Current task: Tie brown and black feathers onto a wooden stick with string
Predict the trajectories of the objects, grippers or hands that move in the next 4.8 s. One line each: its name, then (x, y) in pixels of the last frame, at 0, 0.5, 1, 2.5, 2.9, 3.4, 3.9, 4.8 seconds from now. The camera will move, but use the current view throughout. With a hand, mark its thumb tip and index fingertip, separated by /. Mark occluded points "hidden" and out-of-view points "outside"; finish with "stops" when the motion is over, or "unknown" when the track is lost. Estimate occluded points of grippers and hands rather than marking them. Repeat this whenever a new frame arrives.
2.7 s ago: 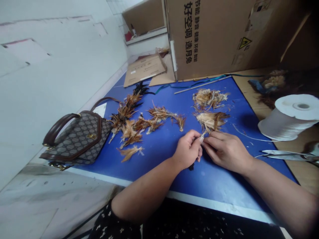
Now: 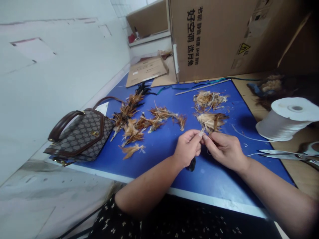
bundle of black feathers: (192, 162) (189, 159) (189, 161) (186, 171) (189, 176) (192, 179) (191, 156) (194, 163)
white string: (203, 133) (203, 134) (207, 145) (212, 149) (210, 148) (209, 145) (205, 140) (205, 140)
left hand: (205, 132)/(204, 136) (203, 130)/(203, 132) (205, 136)/(202, 133) (212, 148)/(206, 152) (211, 150)/(207, 155) (206, 149)/(207, 152) (200, 133)/(200, 140) (207, 140)/(204, 143)
right hand: (206, 139)/(212, 148) (203, 143)/(204, 141) (206, 141)/(209, 147) (209, 134)/(211, 140) (206, 134)/(209, 138) (206, 133)/(209, 139) (206, 138)/(213, 145) (210, 136)/(202, 131)

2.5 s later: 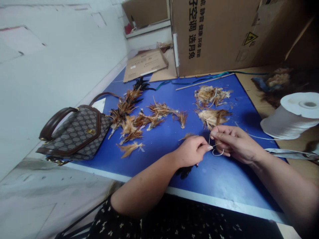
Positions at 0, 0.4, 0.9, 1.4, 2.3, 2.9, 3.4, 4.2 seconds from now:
bundle of black feathers: (186, 171) (189, 176) (193, 179) (192, 155) (195, 163) (193, 164) (195, 164) (195, 162)
white string: (214, 149) (212, 147) (211, 144) (207, 139) (207, 139) (211, 133) (204, 139) (207, 145)
left hand: (214, 147)/(208, 152) (213, 149)/(209, 154) (208, 148)/(209, 151) (202, 132)/(202, 139) (209, 139)/(206, 142) (204, 138)/(206, 140) (202, 140)/(209, 139) (203, 140)/(209, 135)
right hand: (212, 133)/(214, 139) (208, 133)/(211, 136) (208, 131)/(212, 138) (208, 137)/(215, 144) (213, 135)/(204, 129) (218, 132)/(211, 120) (209, 139)/(199, 132) (209, 140)/(206, 140)

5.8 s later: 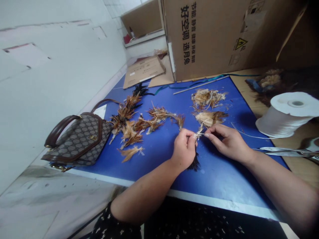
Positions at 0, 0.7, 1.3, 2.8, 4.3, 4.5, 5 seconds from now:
bundle of black feathers: (195, 161) (206, 165) (219, 170) (201, 164) (212, 169) (214, 172) (210, 172)
white string: (201, 134) (206, 140) (202, 142) (201, 143) (205, 137) (206, 138) (207, 137)
right hand: (206, 135)/(206, 136) (211, 133)/(212, 136) (210, 133)/(211, 138) (200, 149)/(199, 144) (203, 133)/(198, 134) (205, 131)/(200, 134) (208, 129)/(205, 132)

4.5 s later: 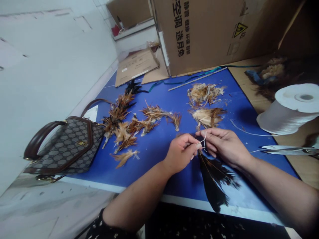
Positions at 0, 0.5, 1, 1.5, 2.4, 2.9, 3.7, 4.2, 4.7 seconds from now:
bundle of black feathers: (213, 177) (209, 177) (213, 173) (209, 169) (208, 172) (207, 172) (205, 174) (205, 172) (207, 170)
white string: (204, 139) (205, 138) (203, 140) (212, 131) (215, 120) (215, 121) stops
left hand: (202, 145)/(199, 146) (204, 149)/(201, 149) (201, 149)/(204, 152) (198, 144)/(197, 145) (200, 143)/(196, 144) (200, 145)/(197, 145) (201, 145)/(197, 145) (199, 143)/(196, 143) (195, 138)/(192, 140)
right hand: (202, 132)/(197, 134) (206, 130)/(202, 132) (204, 135)/(200, 138) (223, 122)/(221, 118) (205, 145)/(197, 142) (203, 143)/(197, 139) (206, 151)/(198, 147) (203, 149)/(200, 146) (201, 150)/(193, 148)

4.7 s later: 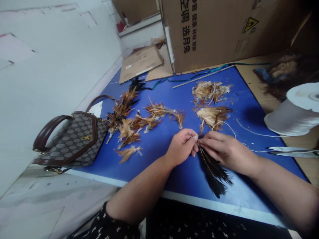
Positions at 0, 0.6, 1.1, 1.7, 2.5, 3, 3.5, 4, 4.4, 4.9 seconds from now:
bundle of black feathers: (211, 169) (208, 164) (209, 163) (208, 163) (204, 163) (202, 163) (201, 161) stops
white string: (220, 122) (221, 121) (220, 122) (219, 122) (216, 124) (206, 133) stops
left hand: (199, 136)/(197, 138) (200, 137)/(197, 139) (202, 143)/(204, 145) (200, 143)/(201, 146) (196, 145)/(196, 144) (197, 146)/(197, 144) (199, 143)/(200, 142) (200, 142)/(199, 143) (196, 141)/(196, 141) (194, 142)/(196, 144)
right hand: (205, 148)/(197, 147) (206, 141)/(204, 143) (206, 139)/(206, 144) (205, 139)/(205, 144) (208, 138)/(208, 141) (210, 136)/(211, 141) (208, 137)/(210, 142) (208, 136)/(209, 140) (210, 134)/(210, 137) (210, 135)/(212, 140)

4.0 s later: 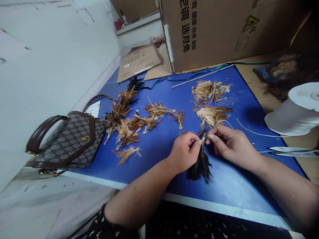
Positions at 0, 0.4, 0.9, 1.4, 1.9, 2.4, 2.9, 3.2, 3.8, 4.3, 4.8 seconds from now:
bundle of black feathers: (201, 162) (200, 160) (201, 160) (200, 162) (197, 158) (192, 157) (195, 164) (191, 165) (188, 159) (183, 154) (182, 152)
white string: (206, 135) (206, 134) (205, 135) (205, 136) (205, 137) (203, 135) (204, 136) (205, 136) (206, 134) (229, 137) (228, 136)
metal scissors: (302, 151) (302, 151) (302, 151) (302, 151) (302, 151) (302, 151) (302, 151) (302, 151) (302, 151) (310, 149) (304, 149)
left hand: (200, 142)/(199, 144) (196, 141)/(196, 142) (194, 142)/(196, 145) (193, 142)/(194, 145) (198, 132)/(204, 134) (203, 137)/(201, 137) (206, 139)/(200, 140) (206, 139)/(200, 140) (198, 133)/(194, 134) (190, 129)/(186, 128) (189, 127)/(184, 127)
right hand: (209, 137)/(209, 141) (210, 134)/(210, 138) (210, 136)/(213, 140) (212, 136)/(213, 140) (210, 137)/(209, 140) (207, 139)/(206, 140) (207, 136)/(208, 143) (210, 136)/(208, 141) (221, 140)/(215, 135) outside outside

